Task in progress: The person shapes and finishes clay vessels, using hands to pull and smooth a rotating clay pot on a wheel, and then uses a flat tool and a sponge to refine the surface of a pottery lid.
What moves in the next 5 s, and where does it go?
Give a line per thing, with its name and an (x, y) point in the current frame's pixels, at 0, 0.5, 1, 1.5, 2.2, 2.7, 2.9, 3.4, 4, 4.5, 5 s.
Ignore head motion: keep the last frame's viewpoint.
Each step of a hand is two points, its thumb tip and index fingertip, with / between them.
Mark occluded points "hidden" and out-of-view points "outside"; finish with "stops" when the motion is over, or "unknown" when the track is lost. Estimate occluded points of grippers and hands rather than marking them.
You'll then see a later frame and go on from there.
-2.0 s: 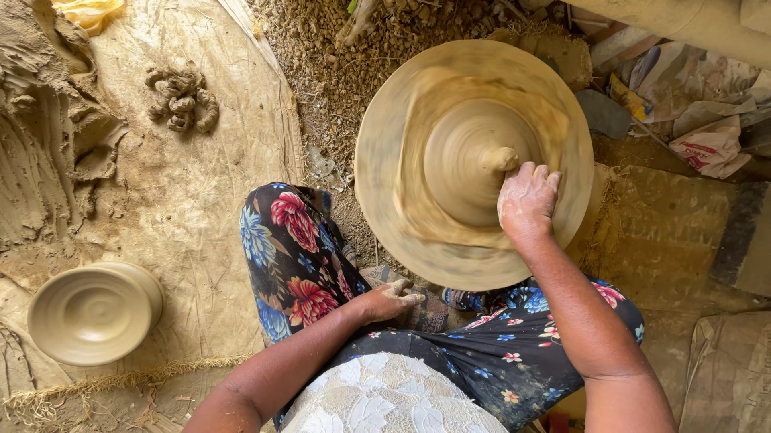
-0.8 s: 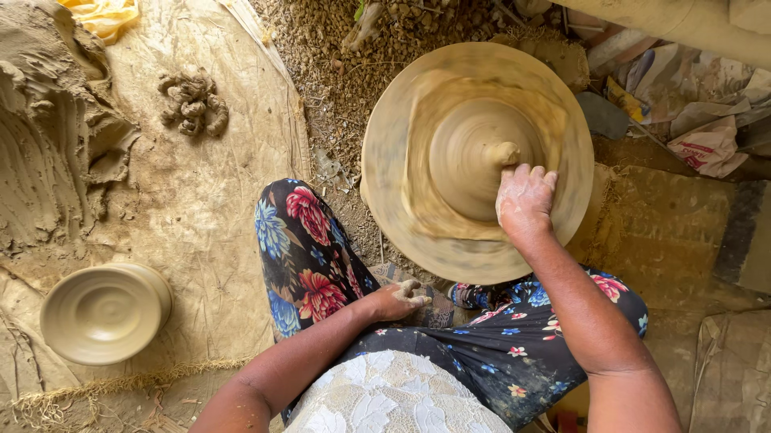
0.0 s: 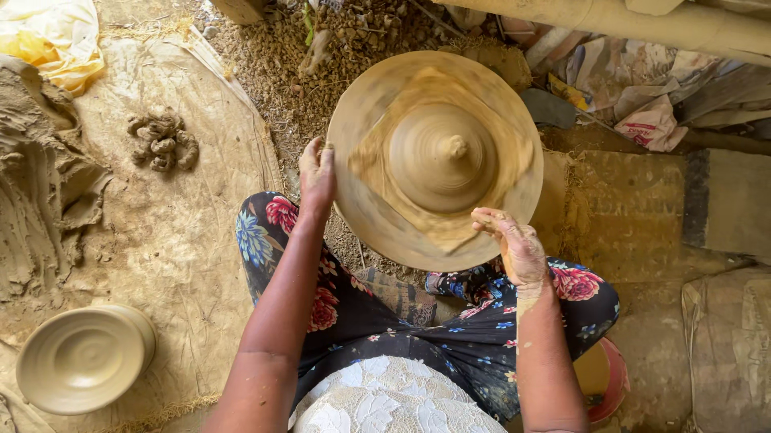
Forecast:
round potter's wheel: (435, 161) (434, 163) (427, 158) (422, 158) (419, 162) (421, 158) (421, 159) (420, 159) (391, 153) (451, 166) (451, 166)
pink smoothing cloth strip: hidden hidden hidden hidden hidden hidden hidden hidden (576, 375) (666, 428) (621, 375)
left hand: (330, 147)/(321, 138) (326, 158)/(322, 162) (320, 162)/(329, 164) (318, 169)/(317, 172) (314, 157)/(314, 161) (318, 158)/(317, 163) (317, 157)/(316, 160) (311, 156)/(315, 163) (251, 163)/(262, 164) (299, 125)/(284, 107) (654, 364)/(688, 326)
right hand: (504, 219)/(482, 215) (485, 235)/(495, 217) (494, 205)/(496, 193) (434, 199)/(461, 170) (428, 226)/(438, 185) (443, 193)/(461, 162) (412, 221)/(431, 182) (568, 214)/(617, 204) (602, 395)/(558, 367) outside (657, 381)/(666, 393)

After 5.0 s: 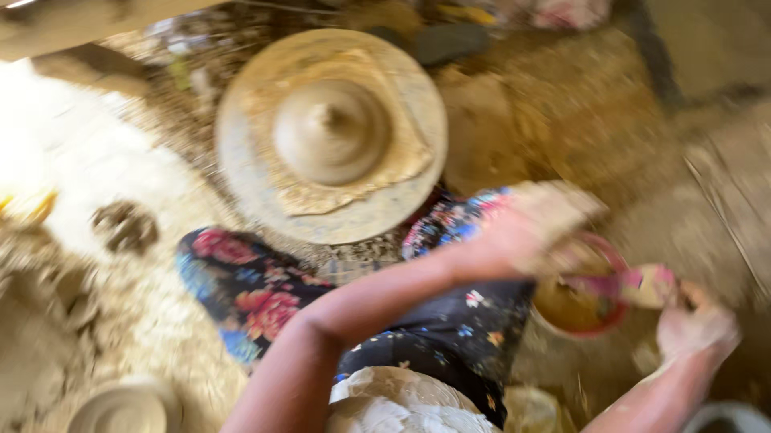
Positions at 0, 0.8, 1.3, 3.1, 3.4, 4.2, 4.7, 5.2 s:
pink smoothing cloth strip: (626, 285) hidden hidden (501, 66) (479, 99) (638, 91) (611, 45) (472, 53)
left hand: (579, 257)/(594, 208) (734, 332)/(746, 327) outside (382, 120)/(386, 123) (375, 128)/(373, 122) (384, 138)/(389, 95) (355, 74)/(350, 50) (351, 98)/(357, 102)
right hand: (662, 280)/(680, 291) (639, 284)/(647, 280) (588, 305)/(603, 296) (619, 2)/outside (550, 68)/(550, 59) (615, 209)/(615, 202) (615, 173)/(614, 165) (587, 0)/outside

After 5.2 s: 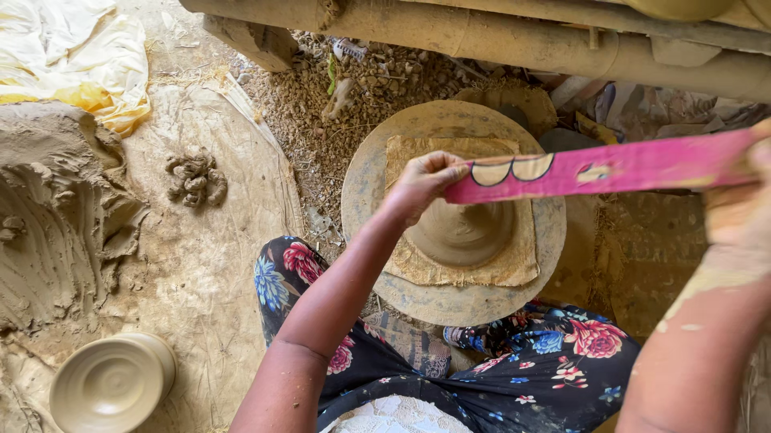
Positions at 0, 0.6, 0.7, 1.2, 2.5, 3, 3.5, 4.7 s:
domed clay lid with knob: (460, 212) (461, 210) (459, 209) (461, 201) (459, 197) (450, 197) (455, 197) (460, 191)
pink smoothing cloth strip: (602, 170) (491, 191) (489, 190) stops
left hand: (463, 166)/(465, 169) (368, 142)/(339, 131) (363, 147)/(343, 149) (364, 264)/(356, 272) (365, 216)/(365, 187) (399, 115)/(371, 99) (426, 361)/(425, 354) (424, 108)/(409, 97)
right hand: (736, 166)/(740, 156) (475, 195)/(481, 197) (472, 193)/(479, 198) (470, 191)/(473, 200) (475, 195)/(479, 206) (468, 196)/(474, 209) (467, 198)/(476, 212) (473, 194)/(480, 209)

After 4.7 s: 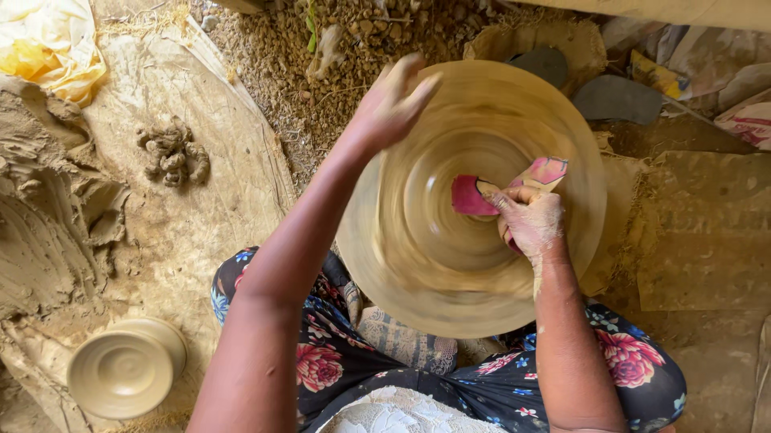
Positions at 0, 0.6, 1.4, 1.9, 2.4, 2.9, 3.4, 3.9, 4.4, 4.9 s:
pink smoothing cloth strip: (504, 192) (507, 193) (507, 193) (503, 190) (505, 190) (507, 186) (509, 183) stops
left hand: (434, 82)/(415, 59) (411, 335)/(414, 325) (420, 349)/(413, 331) (417, 352)/(418, 327) (415, 355)/(421, 328) (419, 353)/(421, 324) (418, 353)/(419, 321) (419, 354)/(419, 325) (422, 353)/(423, 319) (426, 355)/(423, 321)
right hand: (487, 190)/(495, 208) (488, 192)/(499, 212) (490, 195)/(501, 210) (495, 202)/(492, 190) (500, 200)/(498, 193) (499, 193)/(502, 190) (501, 190)/(506, 187) stops

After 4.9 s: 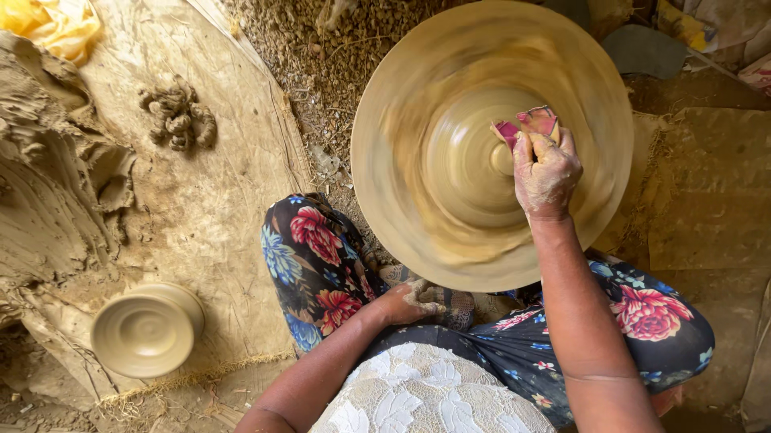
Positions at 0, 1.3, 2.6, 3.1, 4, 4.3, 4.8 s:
domed clay lid with knob: (496, 155) (492, 148) (487, 147) (487, 143) stops
pink smoothing cloth strip: (525, 126) (547, 128) (542, 132) (546, 134) (546, 141) stops
right hand: (521, 137)/(524, 135) (528, 145)/(537, 135) (522, 153)/(533, 139) (520, 156)/(532, 143) (521, 162)/(533, 150) stops

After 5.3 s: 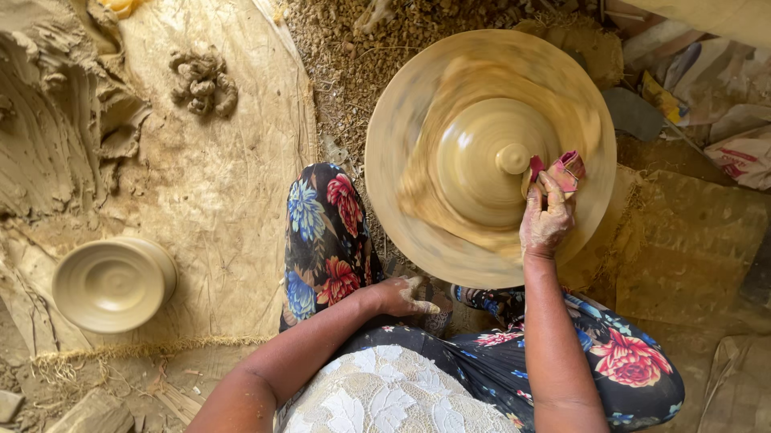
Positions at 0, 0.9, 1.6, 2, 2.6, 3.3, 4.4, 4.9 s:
domed clay lid with knob: (500, 160) (487, 157) (489, 154) (494, 152) (496, 152) (496, 148) (547, 179) (547, 179)
pink smoothing cloth strip: (554, 172) (549, 181) (550, 178) (549, 177) (544, 178) (533, 183) outside hidden
left hand: (433, 312)/(421, 278) (437, 314)/(426, 279) (434, 313)/(426, 278) (434, 316)/(428, 273) (434, 319)/(429, 274) (435, 322)/(433, 277) (426, 310)/(424, 278) (420, 170)/(419, 145)
right hand: (533, 188)/(543, 174) (532, 193)/(540, 184) (531, 191)/(537, 185) (531, 190)/(537, 186) (527, 189)/(532, 188) (517, 190)/(523, 191) outside outside

